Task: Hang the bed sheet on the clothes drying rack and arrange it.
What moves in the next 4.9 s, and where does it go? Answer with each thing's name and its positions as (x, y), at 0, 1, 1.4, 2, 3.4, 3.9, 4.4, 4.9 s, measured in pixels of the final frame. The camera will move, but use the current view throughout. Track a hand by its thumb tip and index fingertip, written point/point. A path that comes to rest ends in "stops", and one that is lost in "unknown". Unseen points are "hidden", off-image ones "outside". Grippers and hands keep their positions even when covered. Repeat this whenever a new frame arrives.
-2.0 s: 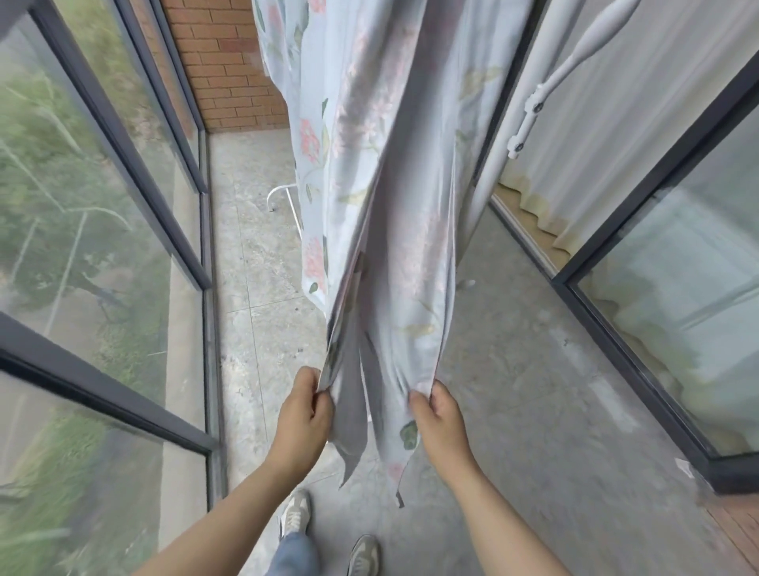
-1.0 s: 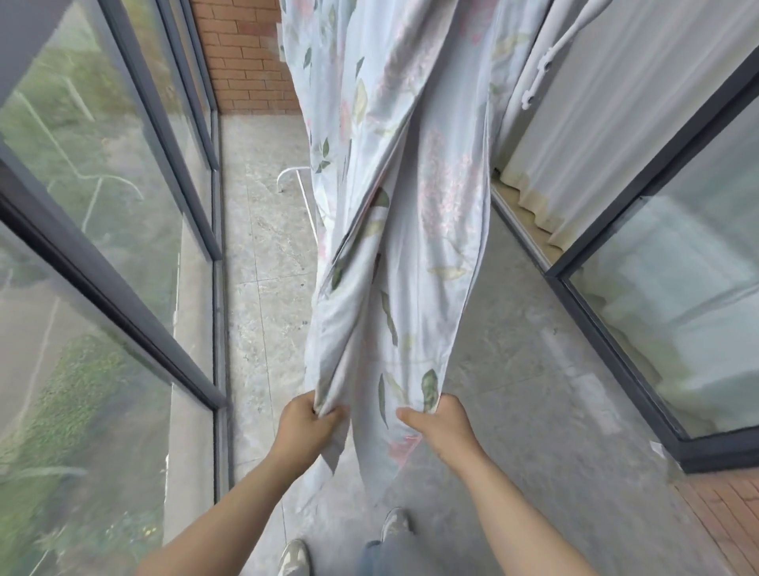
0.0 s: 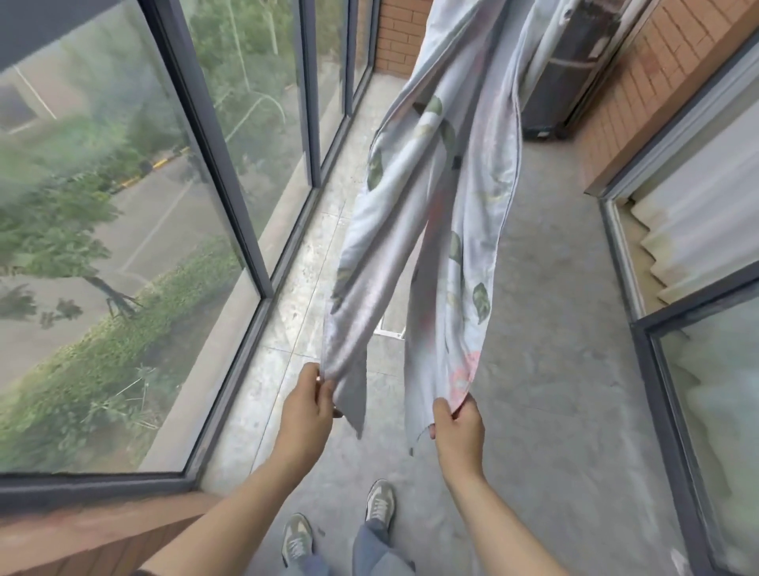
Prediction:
floral bed sheet: (433, 178) (434, 205) (441, 211) (446, 233) (434, 280) (441, 267) (371, 22) (371, 22)
left hand: (326, 379)/(326, 388) (291, 374)/(280, 405) (327, 454)/(319, 435) (356, 514)/(342, 513) (352, 563)/(350, 574) (352, 542)/(352, 541) (420, 454)/(422, 449) (576, 365)/(579, 363)
right hand: (440, 402)/(438, 402) (412, 457)/(416, 456) (425, 462)/(430, 469) (431, 505)/(451, 529) (404, 561)/outside (411, 553)/(409, 559) (492, 468)/(490, 458) (621, 381)/(626, 375)

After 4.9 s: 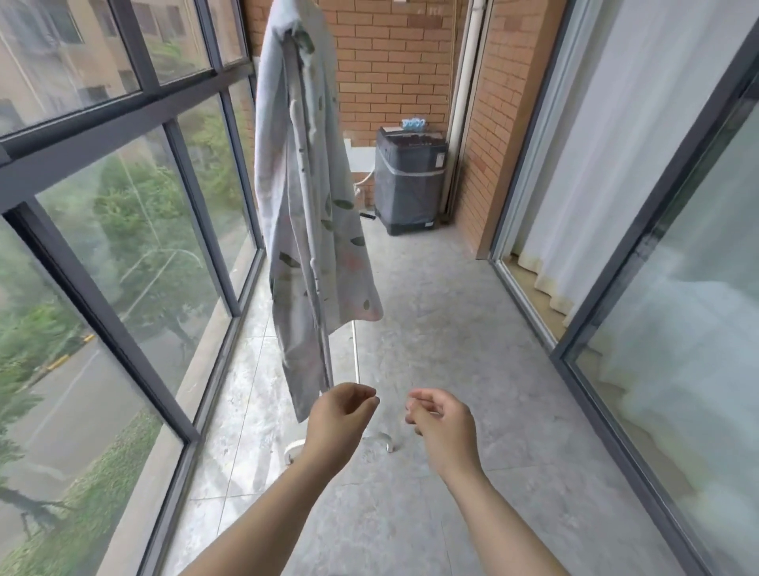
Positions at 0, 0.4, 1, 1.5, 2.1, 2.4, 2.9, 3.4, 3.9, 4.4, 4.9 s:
left hand: (374, 400)/(376, 397) (406, 294)/(409, 292) (472, 216)/(475, 213) (464, 179)/(467, 175) (449, 145)/(451, 143) (445, 131)/(446, 128) (405, 112)/(405, 111) (388, 107)/(388, 106) (361, 98)/(359, 99) (336, 98)/(335, 96) (339, 100)/(337, 98)
right hand: (411, 401)/(408, 394) (434, 294)/(431, 287) (499, 210)/(496, 206) (489, 166)/(485, 164) (472, 132)/(468, 131) (462, 117)/(459, 116) (419, 103)/(417, 102) (395, 98)/(393, 97) (363, 93)/(362, 92) (337, 88)/(335, 89) (337, 89)/(335, 90)

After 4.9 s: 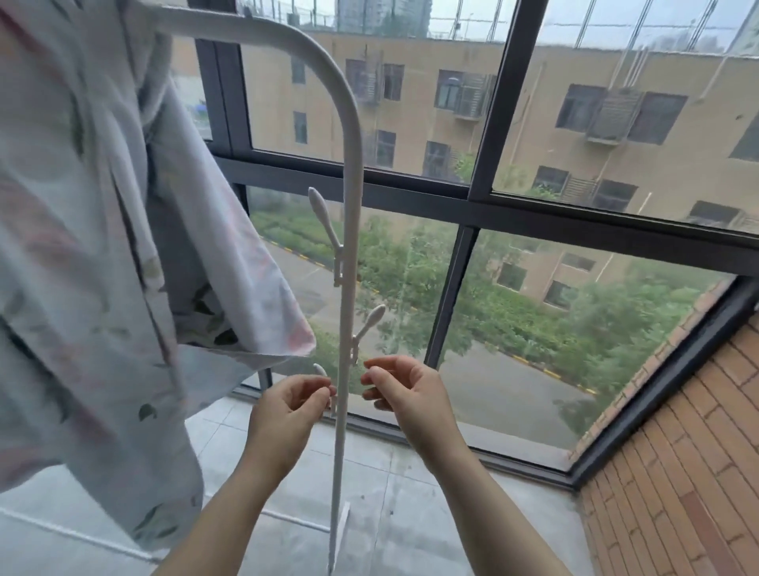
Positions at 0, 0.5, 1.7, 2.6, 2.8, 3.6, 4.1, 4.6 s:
floral bed sheet: (119, 273) (119, 273) (75, 223) (61, 229) (66, 242) (60, 228) (74, 240) (66, 216)
left hand: (325, 391)/(333, 384) (158, 417)/(168, 408) (64, 198)/(76, 213) (130, 150)/(73, 117) (109, 205)/(83, 237) (173, 224)/(149, 223) (150, 128)/(135, 132) (170, 113)/(136, 95)
right hand: (373, 372)/(365, 367) (229, 363)/(217, 360) (187, 165)/(170, 156) (239, 189)/(240, 199) (249, 199)/(250, 208) (203, 152)/(228, 179) (237, 231)/(248, 249) (230, 86)/(220, 124)

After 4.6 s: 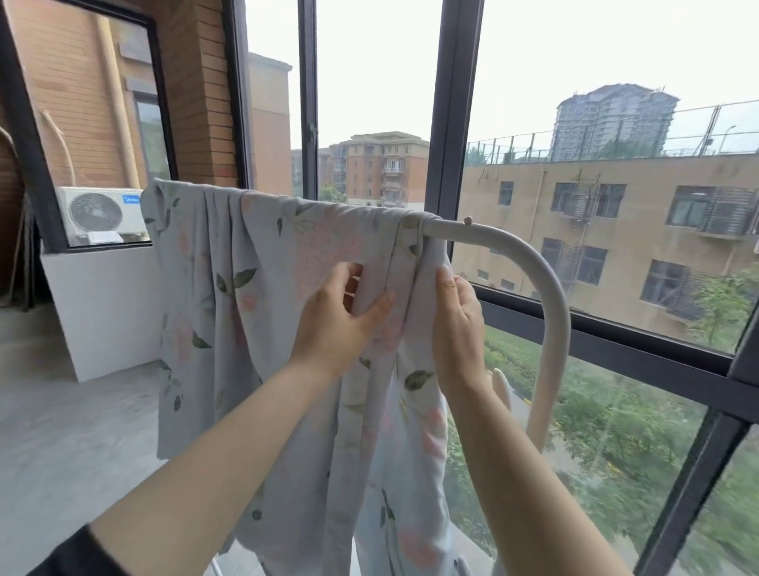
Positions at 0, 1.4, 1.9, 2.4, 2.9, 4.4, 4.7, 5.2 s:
floral bed sheet: (302, 362) (323, 349) (338, 348) (360, 381) (338, 362) (413, 412) (393, 422) (389, 415)
left hand: (393, 290)/(374, 275) (387, 223)/(396, 226) (435, 191)/(436, 200) (510, 256)/(515, 265) (565, 359)/(564, 367) (686, 373)/(694, 458) (642, 488)/(638, 497) outside
right hand: (444, 270)/(428, 296) (448, 230)/(418, 230) (481, 173)/(479, 161) (566, 221)/(561, 206) (601, 302)/(599, 272) (668, 326)/(681, 331) (651, 419)/(649, 394) outside/(647, 570)

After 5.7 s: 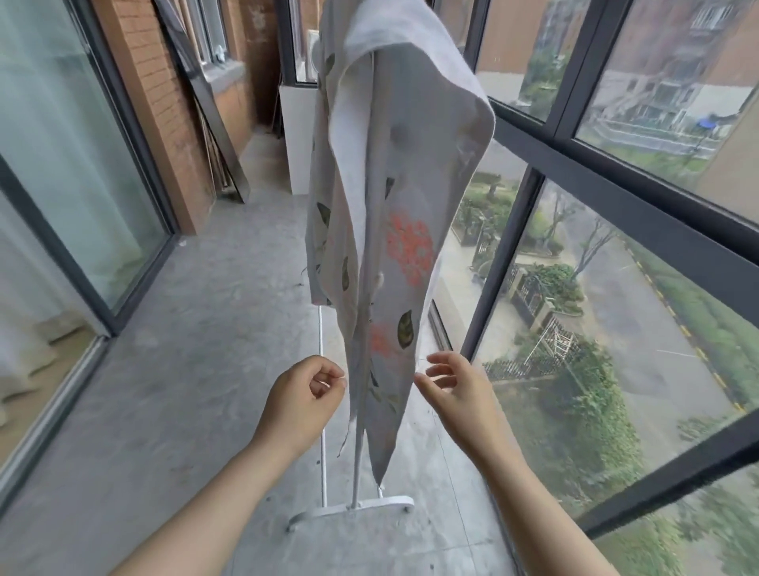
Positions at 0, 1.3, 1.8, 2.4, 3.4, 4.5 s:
floral bed sheet: (385, 220) (379, 321) (387, 305) (380, 335) (359, 365) (367, 380)
left hand: (340, 382)/(342, 382) (339, 444)/(337, 442) (339, 415)/(336, 425) (343, 442)/(338, 461) (344, 480)/(337, 497) (351, 511)/(348, 523)
right hand: (416, 374)/(425, 360) (387, 448)/(394, 460) (391, 446)/(395, 458) (404, 457)/(408, 468) (382, 482)/(391, 494) (365, 513)/(371, 529)

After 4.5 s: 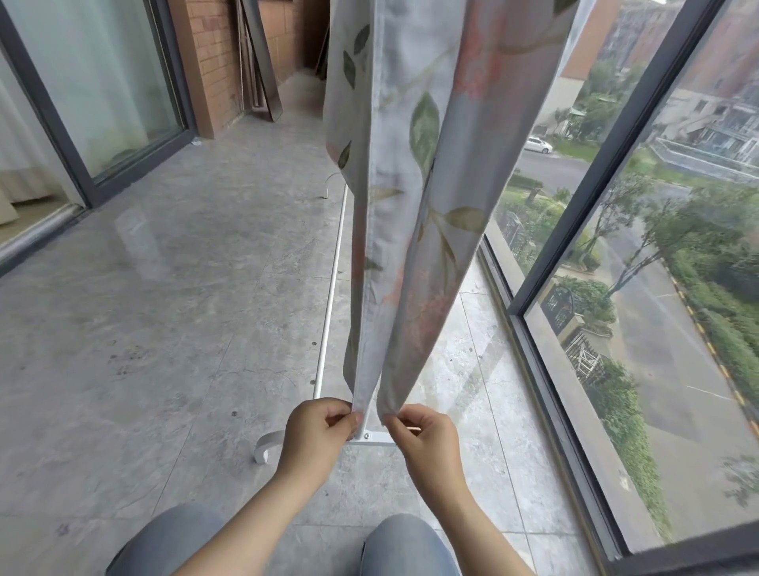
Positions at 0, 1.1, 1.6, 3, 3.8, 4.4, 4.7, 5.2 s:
floral bed sheet: (427, 166) (420, 165) (442, 151) hidden hidden hidden hidden hidden
left hand: (359, 410)/(351, 430) (356, 431)/(359, 421) (328, 419)/(328, 406) unknown
right hand: (387, 416)/(397, 444) (384, 430)/(379, 435) (391, 418)/(385, 415) unknown

